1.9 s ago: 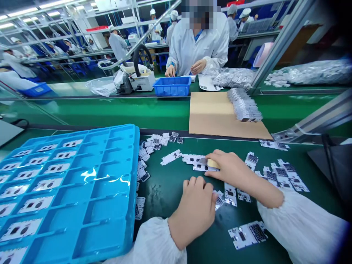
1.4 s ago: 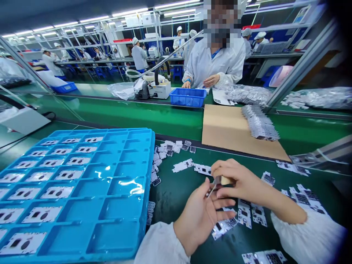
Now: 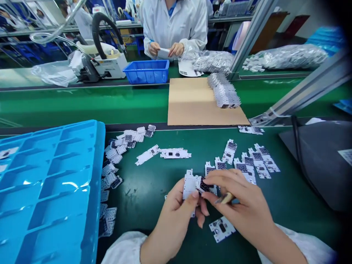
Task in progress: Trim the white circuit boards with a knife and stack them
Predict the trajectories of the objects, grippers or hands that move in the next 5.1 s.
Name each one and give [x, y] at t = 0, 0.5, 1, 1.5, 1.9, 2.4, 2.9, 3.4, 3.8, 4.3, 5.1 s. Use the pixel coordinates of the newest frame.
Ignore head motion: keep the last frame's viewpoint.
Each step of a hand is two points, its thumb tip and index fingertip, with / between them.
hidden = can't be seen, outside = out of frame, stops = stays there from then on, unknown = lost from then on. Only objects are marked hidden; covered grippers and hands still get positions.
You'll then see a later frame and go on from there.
knife with yellow taped handle: [226, 199] [228, 216] [232, 212] [226, 207] [229, 209] [236, 200] [239, 210] [240, 221] [238, 222] [223, 219] [220, 194]
white circuit board: [191, 191] [197, 193] [200, 195] [203, 196] [205, 199] [209, 197] [211, 205] [210, 199] [207, 199] [206, 200] [204, 200]
small black and white display module: [204, 185] [207, 191] [210, 189] [209, 190] [209, 195] [213, 188] [217, 196] [217, 195] [215, 197] [204, 200] [197, 197]
left hand: [199, 186]/[205, 187] [203, 195]/[208, 173] [208, 199]/[215, 176] [210, 200]/[212, 173] [211, 199]/[216, 180] [213, 206]/[215, 178] [216, 205]/[224, 186] [216, 206]/[221, 180] [217, 207]/[222, 181] [207, 196]/[212, 198] [204, 189]/[208, 197]
right hand: [212, 187]/[207, 183] [213, 192]/[207, 186] [214, 191]/[209, 184] [215, 191]/[206, 180] [217, 196]/[203, 186] [216, 191]/[211, 184] [223, 195]/[214, 187] [219, 194]/[214, 187] [218, 198]/[213, 190] [208, 205]/[203, 190] [223, 187]/[226, 191]

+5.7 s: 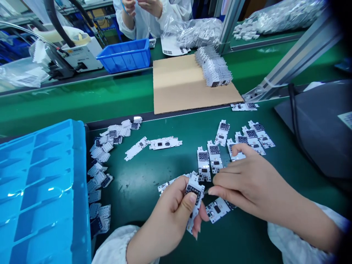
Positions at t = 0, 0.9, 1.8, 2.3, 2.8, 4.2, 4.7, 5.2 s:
knife with yellow taped handle: [212, 191] [189, 133] [177, 135] [143, 114] [155, 114] [226, 213] [213, 207] [220, 218]
white circuit board: [193, 202] [172, 162] [167, 175] stops
white circuit board: [167, 144] [167, 144] [161, 145] [150, 163] [149, 163] [196, 190] [191, 189] [193, 191]
small black and white display module: [193, 194] hidden hidden hidden hidden [174, 169] stops
small black and white display module: [137, 119] [137, 119] [137, 119] [137, 119] [154, 119] [204, 182] [192, 185] [194, 192]
left hand: [201, 188]/[200, 199] [172, 169]/[173, 157] [158, 167]/[153, 153] [147, 158]/[158, 156] [145, 161]/[149, 151] [199, 192]/[207, 169] [194, 187]/[200, 181] [198, 190]/[200, 188]
right hand: [211, 184]/[225, 193] [177, 143]/[180, 133] [174, 139]/[172, 141] [140, 126]/[143, 122] [149, 124]/[157, 124] [206, 185]/[199, 177] [199, 185]/[190, 174] [201, 190]/[192, 184]

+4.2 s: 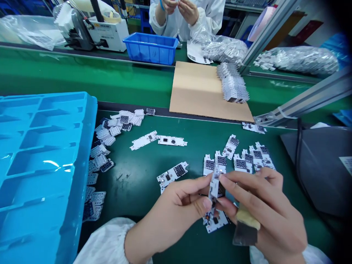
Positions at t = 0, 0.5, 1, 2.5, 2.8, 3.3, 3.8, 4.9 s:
knife with yellow taped handle: [246, 224] [230, 216] [237, 228] [240, 189] [228, 191] [224, 191] [224, 200] [190, 138]
white circuit board: [213, 195] [204, 193] [208, 196] [201, 196] [204, 202] [205, 203] [205, 211] [184, 171]
small black and white display module: [221, 188] [204, 190] [208, 196] [196, 184] [201, 191] [203, 193] [206, 203] hidden
left hand: [218, 197]/[226, 176] [211, 191]/[213, 187] [214, 195]/[213, 194] [204, 182]/[209, 183] [207, 188]/[213, 190] [209, 190]/[217, 192] [214, 200]/[207, 213] [185, 174]/[183, 169]
right hand: [223, 192]/[220, 183] [213, 191]/[208, 177] [215, 196]/[210, 188] [236, 196]/[228, 175] [229, 185]/[234, 188] [225, 186]/[231, 188] [227, 196]/[235, 206] [185, 145]/[183, 137]

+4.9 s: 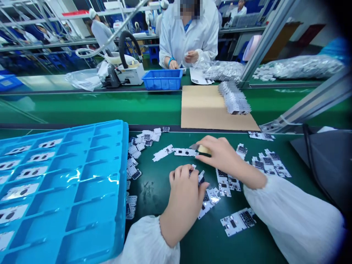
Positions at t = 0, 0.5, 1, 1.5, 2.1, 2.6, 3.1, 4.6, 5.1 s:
knife with yellow taped handle: [202, 149] [203, 159] [168, 126] [251, 166] [260, 209] [261, 214] [245, 212] [231, 189] [230, 190]
white circuit board: [186, 153] [194, 169] [170, 160] [203, 174] [226, 192] [229, 193] [221, 193] [212, 199] [211, 196]
small black and white display module: [166, 129] [166, 129] [165, 130] [228, 155] [233, 187] [234, 191] [223, 190] [211, 190] [210, 190]
left hand: [201, 180]/[199, 176] [192, 172]/[188, 157] [164, 162]/[174, 164] [200, 174]/[205, 161] [235, 201]/[234, 174] [237, 206]/[235, 176] [227, 193]/[236, 193] [218, 185]/[218, 195] [220, 187]/[216, 198]
right hand: [198, 155]/[196, 148] [203, 157]/[200, 162] [164, 131]/[167, 126] [222, 160]/[220, 148] [238, 192]/[230, 182] [238, 193]/[229, 184] [230, 192]/[222, 187] [232, 182]/[238, 187] [232, 188]/[235, 192]

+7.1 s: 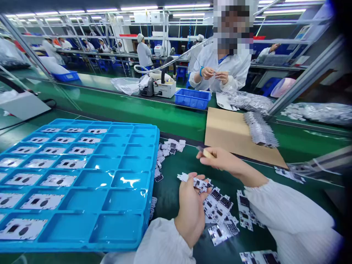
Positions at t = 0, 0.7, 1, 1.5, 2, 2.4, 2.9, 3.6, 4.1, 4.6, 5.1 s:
knife with yellow taped handle: [206, 153] [227, 181] [268, 227] [278, 236] [280, 237] [270, 241] [288, 220] [268, 219] [269, 221] [271, 222] [272, 229]
white circuit board: [195, 182] [200, 186] [233, 207] [247, 213] [248, 214] [246, 216] [240, 217] [243, 227] [239, 229] [239, 231] [243, 236]
small black and white display module: hidden [214, 178] [245, 208] [253, 211] [255, 212] [246, 213] [236, 206] [242, 215] [240, 217] [239, 219] [243, 224]
left hand: [193, 175]/[195, 174] [198, 177]/[203, 178] [237, 197]/[247, 200] [256, 218]/[265, 202] [257, 222]/[264, 208] [257, 216]/[258, 223] [242, 202]/[250, 211] [250, 212]/[254, 223] [249, 217]/[247, 232] [247, 218]/[248, 232] [255, 223]/[248, 239]
right hand: [198, 160]/[198, 161] [214, 181]/[208, 172] [252, 208]/[247, 203] [259, 214]/[255, 207] [261, 217]/[256, 205] [255, 216]/[248, 211] [272, 217]/[261, 197] [260, 213]/[271, 222] [261, 217]/[274, 226] [262, 218]/[277, 227] [265, 226]/[279, 236]

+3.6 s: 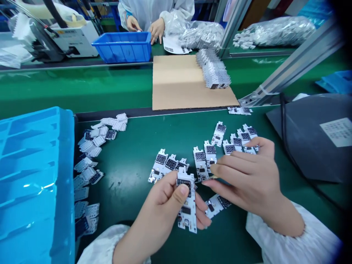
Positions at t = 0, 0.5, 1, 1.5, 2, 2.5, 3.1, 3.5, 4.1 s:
knife with yellow taped handle: [212, 177] [213, 179] [214, 179] [215, 187] [236, 170] [187, 128] [195, 127] stops
white circuit board: [186, 199] [186, 200] [186, 202] [190, 207] [182, 194] [161, 177] [179, 152] [202, 151] hidden
small black and white display module: [184, 188] [185, 188] [184, 190] [189, 193] [178, 184] [160, 166] [182, 147] hidden hidden
white circuit board: [200, 164] [200, 164] [200, 164] [200, 164] [200, 164] [200, 164] [200, 164] [207, 174] [207, 162]
left hand: [191, 181]/[197, 189] [193, 185]/[194, 199] [192, 185]/[196, 197] [199, 188]/[195, 205] [186, 176]/[190, 191] [169, 160]/[170, 173] [184, 152]/[180, 149] [205, 150]/[207, 148] [195, 163]/[207, 154]
right hand: [203, 175]/[216, 176] [204, 179]/[219, 179] [205, 180]/[221, 179] [208, 188]/[224, 186] [220, 166]/[229, 169] [191, 132]/[187, 123] [208, 171]/[200, 163] [214, 176]/[218, 166] [228, 128]/[212, 125]

